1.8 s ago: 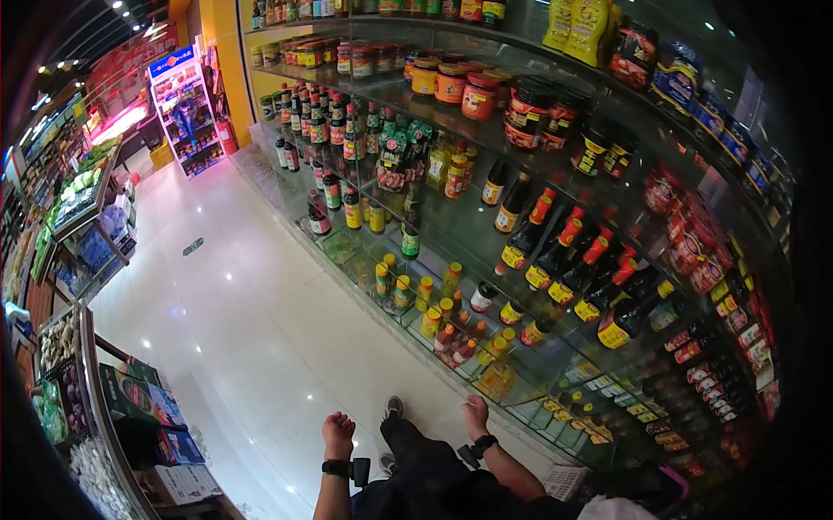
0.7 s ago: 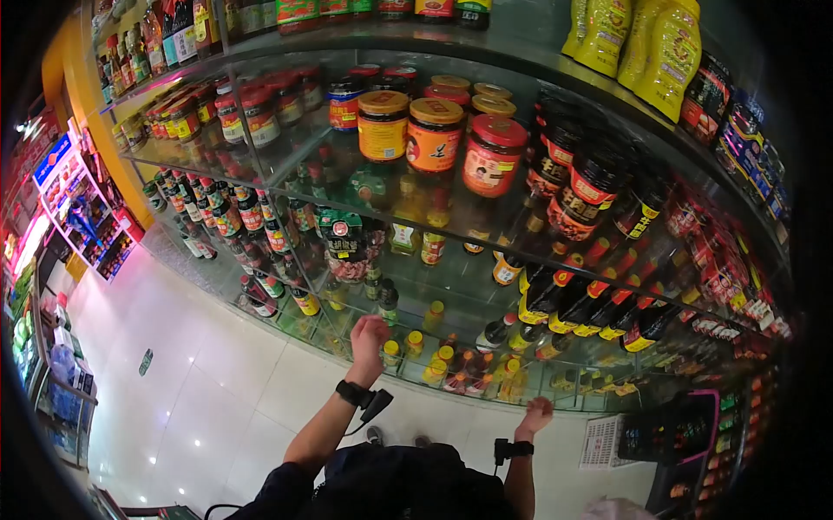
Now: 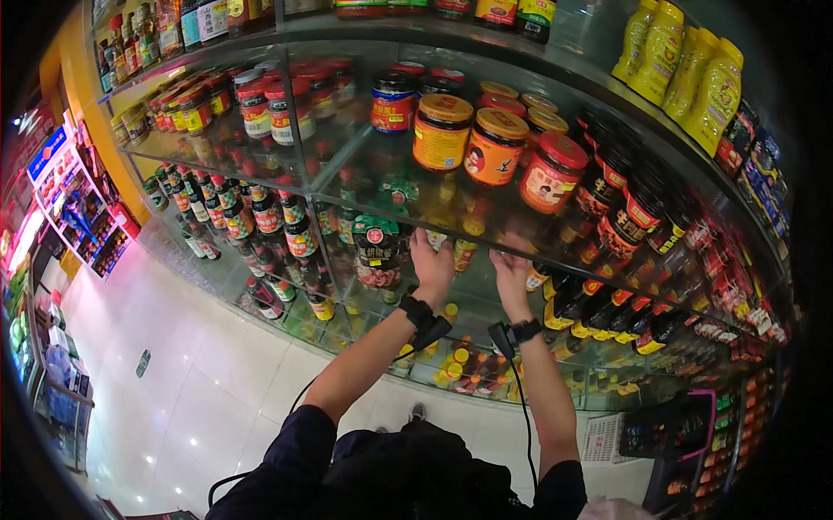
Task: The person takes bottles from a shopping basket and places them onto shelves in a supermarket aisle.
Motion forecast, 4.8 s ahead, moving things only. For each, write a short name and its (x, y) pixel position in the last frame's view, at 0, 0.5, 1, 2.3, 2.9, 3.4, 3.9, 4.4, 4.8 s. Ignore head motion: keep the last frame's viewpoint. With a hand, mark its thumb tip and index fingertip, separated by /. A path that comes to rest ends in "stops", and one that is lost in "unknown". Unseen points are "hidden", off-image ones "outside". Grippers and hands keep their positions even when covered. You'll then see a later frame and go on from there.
yellow oil bottle with gold cap: (436, 234) (439, 217) (443, 199) (425, 354) (515, 440) (619, 466) (683, 451) (696, 428) (705, 415)
slim bottle with red label and gold cap: (466, 247) (472, 230) (478, 212) (500, 360) (572, 465) (621, 506) (671, 497) (698, 462) (715, 431)
left hand: (443, 241)/(423, 222) (450, 216)/(426, 197) (455, 203)/(440, 194) (444, 344)/(440, 343) (541, 431)/(542, 432) (640, 460)/(640, 460) (697, 443)/(697, 443) (709, 421)/(709, 419) (716, 401)/(714, 405)
right hand: (497, 257)/(505, 243) (467, 206)/(482, 198) (470, 202)/(479, 201) (513, 334)/(519, 336) (590, 452)/(592, 456) (643, 494)/(641, 496) (688, 485)/(685, 488) (711, 452)/(709, 454) (726, 421)/(724, 421)

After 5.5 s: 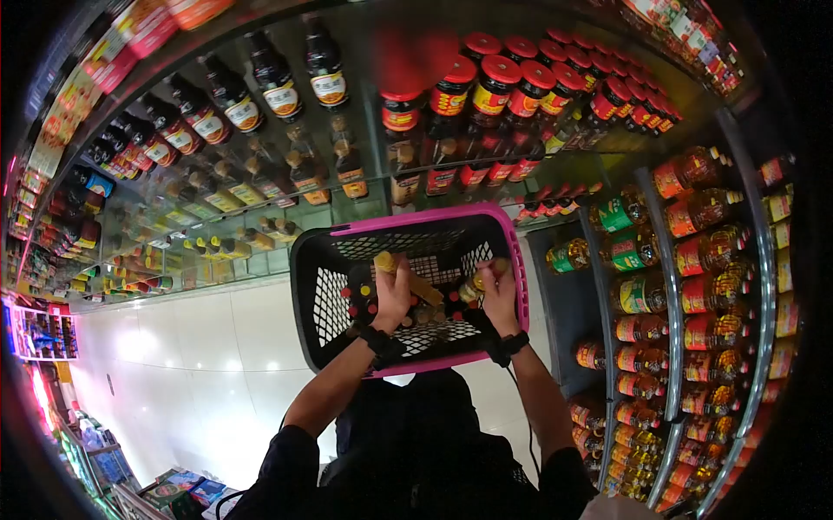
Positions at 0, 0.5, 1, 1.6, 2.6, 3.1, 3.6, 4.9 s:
yellow oil bottle with gold cap: (407, 279) (443, 244) (435, 247) (431, 251) (434, 258) (429, 282) hidden hidden
slim bottle with red label and gold cap: (480, 282) (474, 238) (458, 246) (450, 256) (444, 262) (442, 279) hidden hidden
left hand: (403, 260)/(398, 256) (450, 236)/(441, 232) (443, 246)/(436, 239) (437, 256)/(433, 251) (441, 261)/(438, 252) (422, 272)/(422, 268) (428, 326)/(428, 324) (228, 436)/(230, 433)
right hand: (492, 268)/(493, 266) (471, 232)/(478, 228) (456, 244)/(458, 235) (451, 254)/(451, 246) (448, 258)/(447, 251) (475, 255)/(474, 256) (481, 313)/(478, 312) (306, 346)/(313, 342)

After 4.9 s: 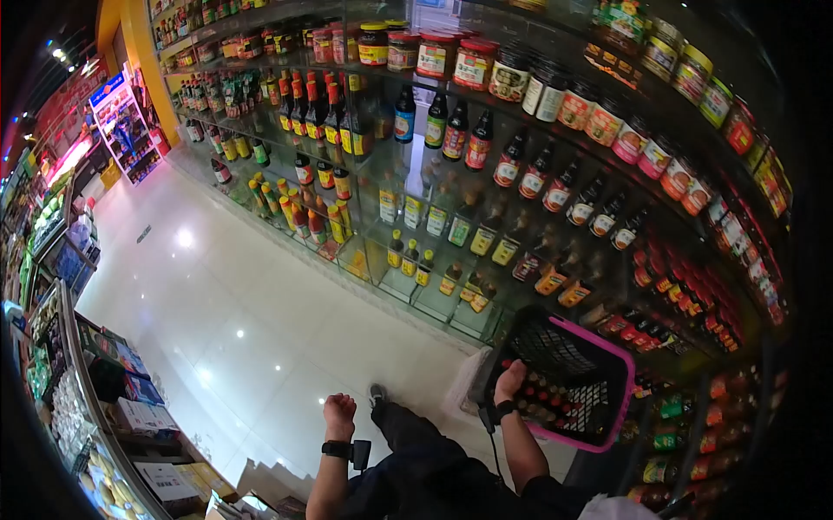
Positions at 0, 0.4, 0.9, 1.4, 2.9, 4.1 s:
left hand: (335, 392)/(341, 391) (297, 328)/(302, 328) (249, 303)/(253, 303) (202, 229)/(207, 228) (198, 137)/(200, 137) (224, 80)/(226, 81)
right hand: (516, 355)/(512, 358) (472, 307)/(474, 303) (343, 272)/(338, 278) (284, 218)/(280, 223) (235, 152)/(234, 154) (265, 65)/(277, 62)

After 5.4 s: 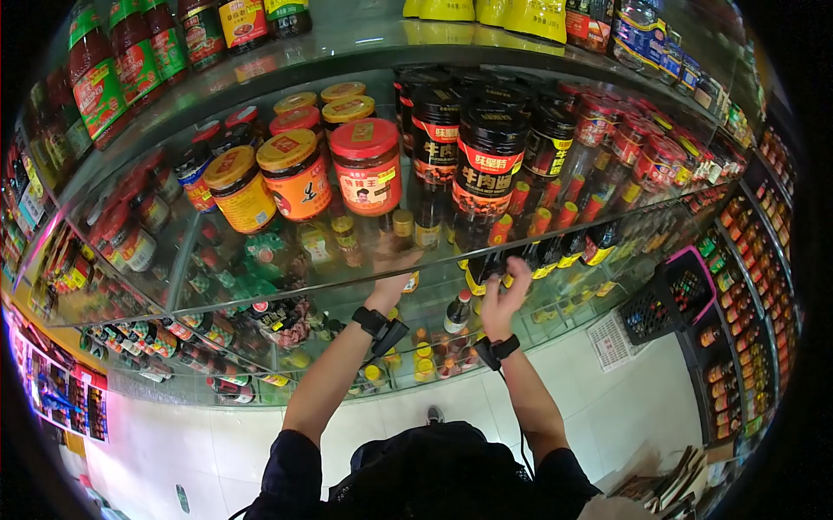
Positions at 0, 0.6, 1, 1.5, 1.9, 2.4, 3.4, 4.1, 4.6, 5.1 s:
dark bottle with gold cap and white-orange label: (406, 260) (398, 257) (409, 291) (418, 391) (485, 466) (606, 420) (707, 307) (697, 278) (699, 267) (694, 268)
dark sauce bottle with red neck and yellow label: (485, 260) (489, 259) (480, 284) (514, 349) (545, 424) (636, 421) (721, 346) (703, 262) (680, 261) (665, 275)
left hand: (418, 247)/(411, 234) (417, 236)/(407, 235) (420, 258)/(416, 259) (447, 394)/(444, 396) (510, 469)/(510, 471) (637, 412)/(636, 413) (722, 291)/(721, 292) (705, 259)/(704, 262) (701, 251)/(701, 255) (693, 256)/(692, 260)
right hand: (492, 278)/(504, 261) (488, 223)/(495, 216) (489, 245)/(497, 240) (540, 351)/(545, 343) (562, 426)/(568, 425) (667, 404)/(669, 407) (740, 318)/(738, 321) (719, 241)/(719, 242) (693, 241)/(693, 241) (676, 257)/(676, 254)

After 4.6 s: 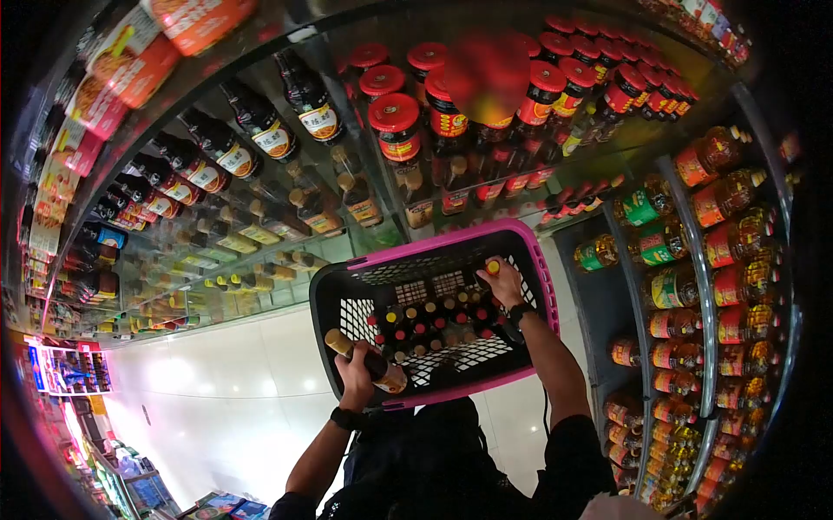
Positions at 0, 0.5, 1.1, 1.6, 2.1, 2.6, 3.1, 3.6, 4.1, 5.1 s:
dark bottle with gold cap and white-orange label: (367, 363) (377, 346) (382, 332) (393, 313) (441, 292) (464, 261) (466, 264) (465, 269) (465, 267) hidden
left hand: (362, 337)/(368, 344) (374, 327)/(375, 332) (381, 313)/(383, 319) (396, 298)/(397, 303) (462, 290)/(451, 286) (409, 328)/(407, 328) (392, 339)/(394, 341) (386, 337)/(388, 339) (388, 330)/(389, 331) (359, 394)/(369, 392)
right hand: (479, 266)/(489, 261) (479, 265)/(483, 259) (482, 273)/(485, 263) (479, 262)/(483, 254) (436, 275)/(448, 273) (466, 254)/(473, 251) (467, 262)/(467, 251) (464, 265)/(470, 269) (464, 263)/(470, 261) (421, 392)/(425, 385)

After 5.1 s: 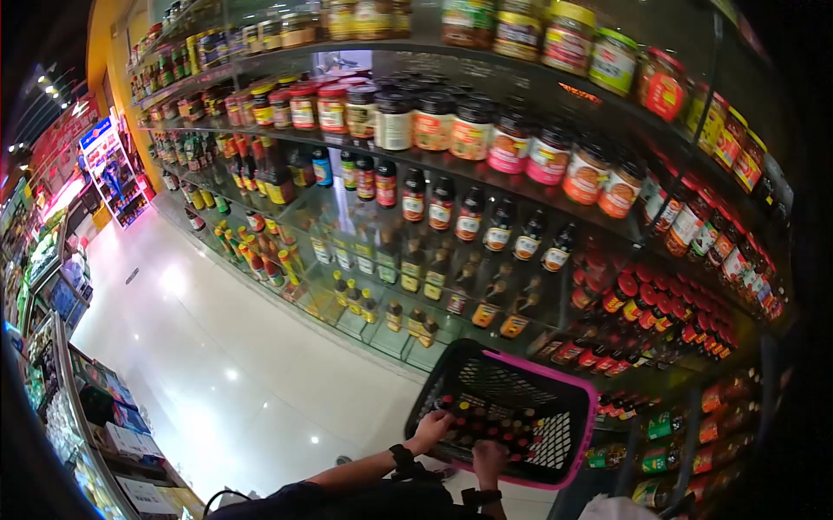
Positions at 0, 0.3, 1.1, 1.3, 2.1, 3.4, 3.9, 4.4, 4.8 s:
left hand: (448, 414)/(451, 419) (346, 412)/(354, 414) (224, 357)/(232, 358) (205, 325)/(213, 327) (161, 270)/(165, 270) (152, 197)/(156, 200) (173, 184)/(174, 187) (180, 143)/(183, 145) (211, 117)/(217, 116)
right hand: (469, 447)/(473, 444) (423, 444)/(446, 437) (369, 380)/(382, 371) (333, 347)/(341, 333) (244, 285)/(247, 284) (193, 216)/(195, 217) (201, 237)/(203, 238) (195, 147)/(197, 144) (211, 125)/(216, 122)

